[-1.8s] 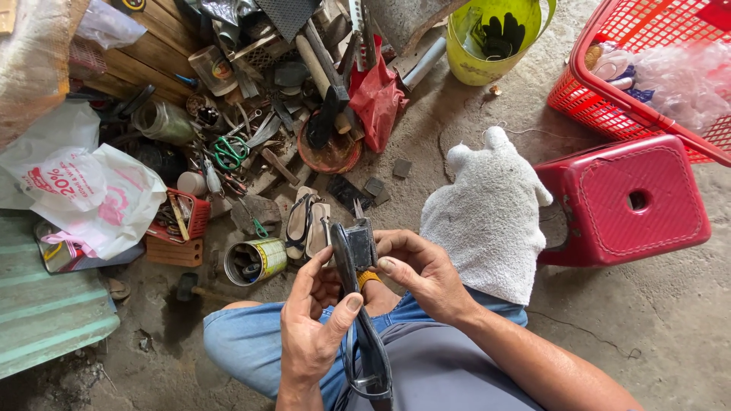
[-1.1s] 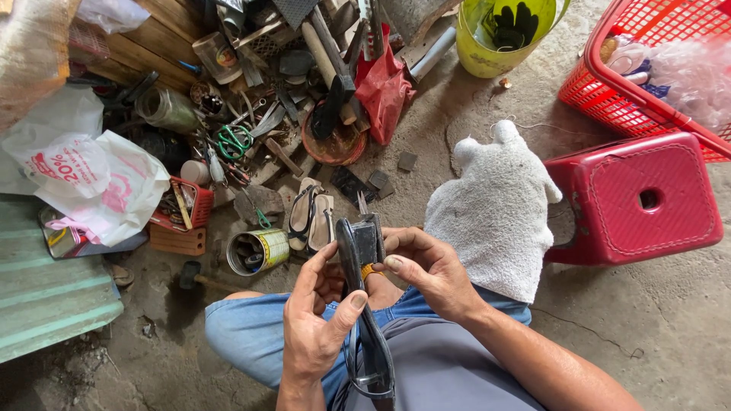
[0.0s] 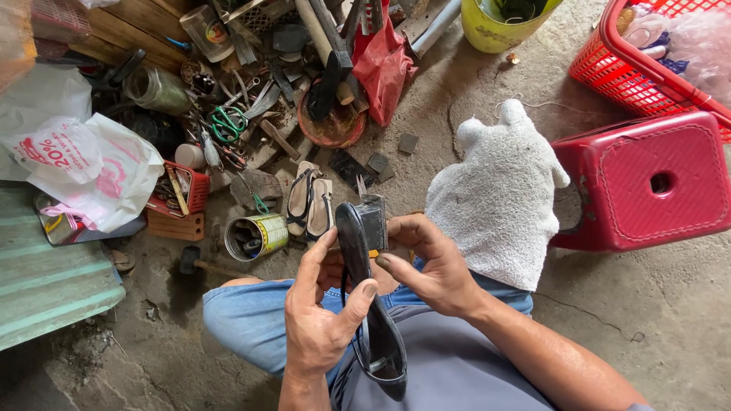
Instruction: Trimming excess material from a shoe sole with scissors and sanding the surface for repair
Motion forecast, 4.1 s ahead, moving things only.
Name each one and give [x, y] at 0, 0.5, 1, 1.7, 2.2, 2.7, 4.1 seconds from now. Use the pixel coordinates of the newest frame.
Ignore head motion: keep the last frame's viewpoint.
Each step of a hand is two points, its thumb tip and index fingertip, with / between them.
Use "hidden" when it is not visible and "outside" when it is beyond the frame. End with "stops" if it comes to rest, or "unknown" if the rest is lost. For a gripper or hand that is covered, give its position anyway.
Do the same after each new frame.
black block-heel sandal: [371, 292] [374, 291] [367, 265] [367, 274] [370, 279] [368, 282] [383, 264]
left hand: [369, 284]/[336, 232] [378, 290]/[338, 235] [382, 292]/[334, 249] [370, 291]/[366, 275] [379, 294]/[344, 238] [375, 288]/[341, 233] [390, 296]/[372, 262]
right hand: [382, 260]/[383, 234] [387, 251]/[390, 231] [402, 253]/[398, 245] [422, 259]/[401, 241] [398, 259]/[399, 233] [401, 244]/[396, 233] [405, 282]/[389, 225]

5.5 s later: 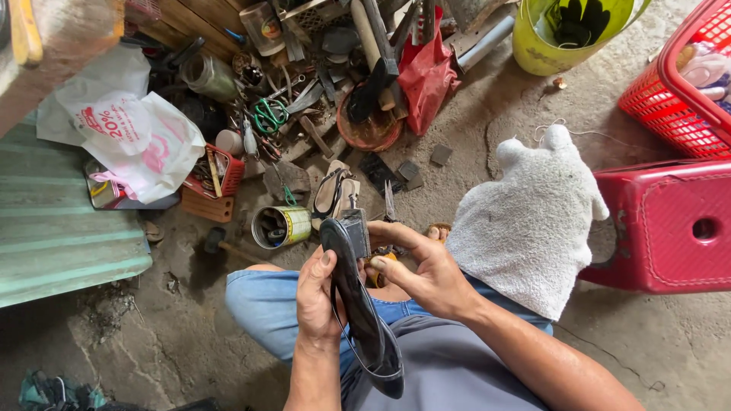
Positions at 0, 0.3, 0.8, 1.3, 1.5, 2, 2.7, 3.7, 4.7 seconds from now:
black block-heel sandal: [360, 299] [366, 287] [390, 298] [391, 256] [398, 238] [360, 249] [360, 253] [369, 237] [384, 221]
left hand: [331, 253]/[347, 243] [348, 267]/[357, 245] [399, 319]/[391, 273] [397, 297]/[375, 274] [416, 303]/[422, 290] [421, 305]/[417, 276] [415, 311]/[406, 261] [423, 300]/[409, 252] [432, 276]/[416, 247]
right hand: [375, 262]/[363, 228] [386, 256]/[376, 236] [421, 313]/[398, 257] [446, 276]/[454, 238] [438, 278]/[459, 238] [440, 318]/[443, 279] [439, 305]/[438, 280] [446, 292]/[441, 268] [428, 284]/[439, 247]

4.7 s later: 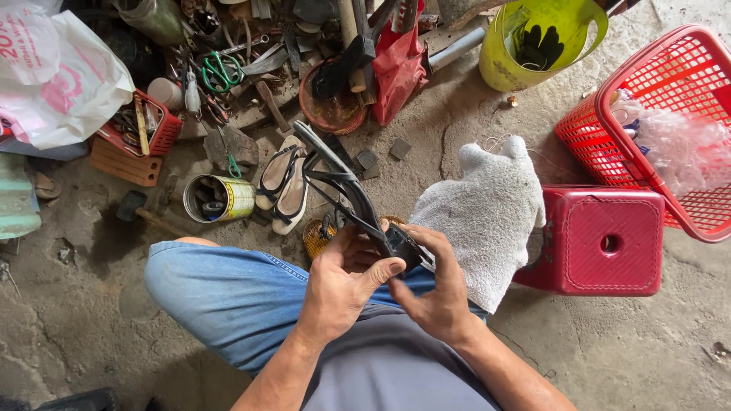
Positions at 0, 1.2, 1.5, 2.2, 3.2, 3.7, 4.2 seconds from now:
black block-heel sandal: [356, 203] [368, 272] [370, 272] [378, 278] [336, 275] [342, 278] [343, 279]
left hand: [400, 264]/[384, 234] [378, 287]/[378, 261] [381, 287]/[374, 268] [371, 296]/[379, 258] [314, 248]/[329, 232] [332, 271]/[342, 240] [322, 237]/[338, 228]
right hand: [392, 273]/[411, 236] [389, 294]/[389, 257] [390, 294]/[387, 257] [391, 296]/[380, 253] [351, 259]/[360, 217] [380, 255]/[358, 242] [358, 254]/[363, 211]

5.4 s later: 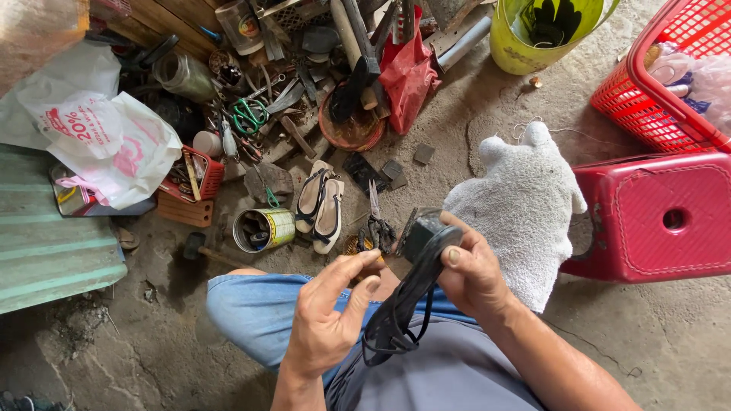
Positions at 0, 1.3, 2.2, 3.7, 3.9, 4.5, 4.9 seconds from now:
black block-heel sandal: [411, 285] [396, 272] [408, 241] [418, 198] [415, 199] [381, 226] [365, 250]
thin white stick tool: hidden hidden hidden hidden hidden [294, 225] [332, 275]
left hand: [374, 281]/[379, 255] [385, 292]/[370, 254] [376, 258]/[353, 227] [367, 223]/[363, 223] [362, 213]/[358, 214] [298, 227]/[300, 214] [334, 283]/[336, 269]
right hand: [446, 255]/[438, 217] [398, 284]/[400, 233] [413, 261]/[422, 212] [421, 204]/[426, 172] [420, 199]/[425, 167] [375, 243]/[380, 199] [360, 271]/[365, 224]

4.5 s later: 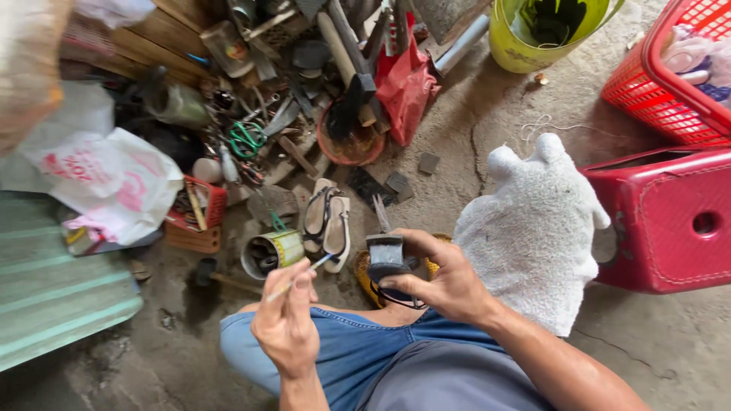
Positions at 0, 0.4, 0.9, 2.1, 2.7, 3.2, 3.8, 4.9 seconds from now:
black block-heel sandal: [389, 267] [375, 302] [377, 307] [381, 309] stops
thin white stick tool: [299, 277] [342, 348] [349, 363] [361, 367] [358, 366] [349, 363] [356, 372] [349, 357]
left hand: [303, 280]/[304, 264] [345, 358]/[346, 341] [347, 367]/[351, 351] [367, 376]/[368, 361] [364, 374]/[367, 358] [352, 371]/[357, 354] [361, 381]/[363, 366] [350, 367]/[354, 349]
right hand: [385, 286]/[387, 237] [372, 324]/[373, 274] [377, 332]/[380, 278] [381, 332]/[382, 283] [381, 332]/[382, 285] [382, 329]/[386, 280] [380, 331]/[380, 285] [386, 327]/[388, 282]

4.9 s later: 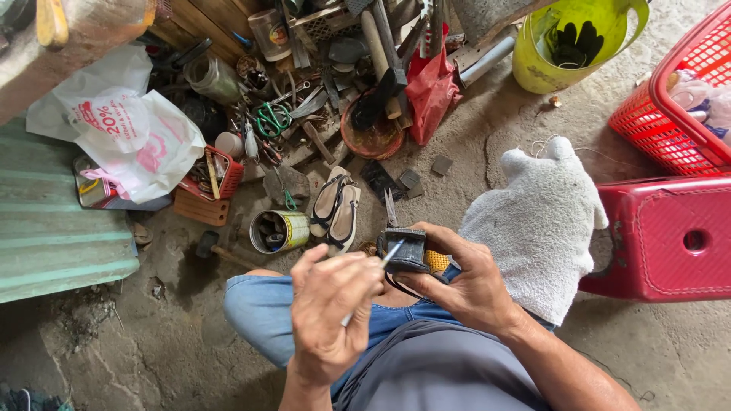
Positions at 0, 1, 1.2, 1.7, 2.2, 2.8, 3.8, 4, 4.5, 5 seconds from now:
black block-heel sandal: [403, 255] [424, 267] [432, 264] [441, 226] [446, 219] [447, 237] [448, 245] [446, 247] [440, 275] [430, 265]
thin white stick tool: [375, 280] [340, 264] [350, 240] [414, 200] [432, 199] [430, 228] [425, 244] [407, 254] [397, 261] [389, 268]
left hand: [374, 289]/[380, 272] [347, 266]/[350, 251] [355, 244]/[358, 231] [418, 209]/[422, 192] [436, 211]/[441, 193] [436, 239]/[441, 221] [432, 253]/[437, 238] [419, 257]/[420, 244] [393, 271]/[407, 253] [428, 281]/[408, 237]
right hand: [403, 274]/[409, 234] [452, 251]/[440, 214] [468, 236]/[463, 207] [460, 213]/[464, 189] [454, 211]/[457, 185] [454, 226]/[455, 200] [457, 230]/[461, 200] [466, 230]/[460, 200] [480, 253]/[463, 214] [433, 273]/[435, 231]

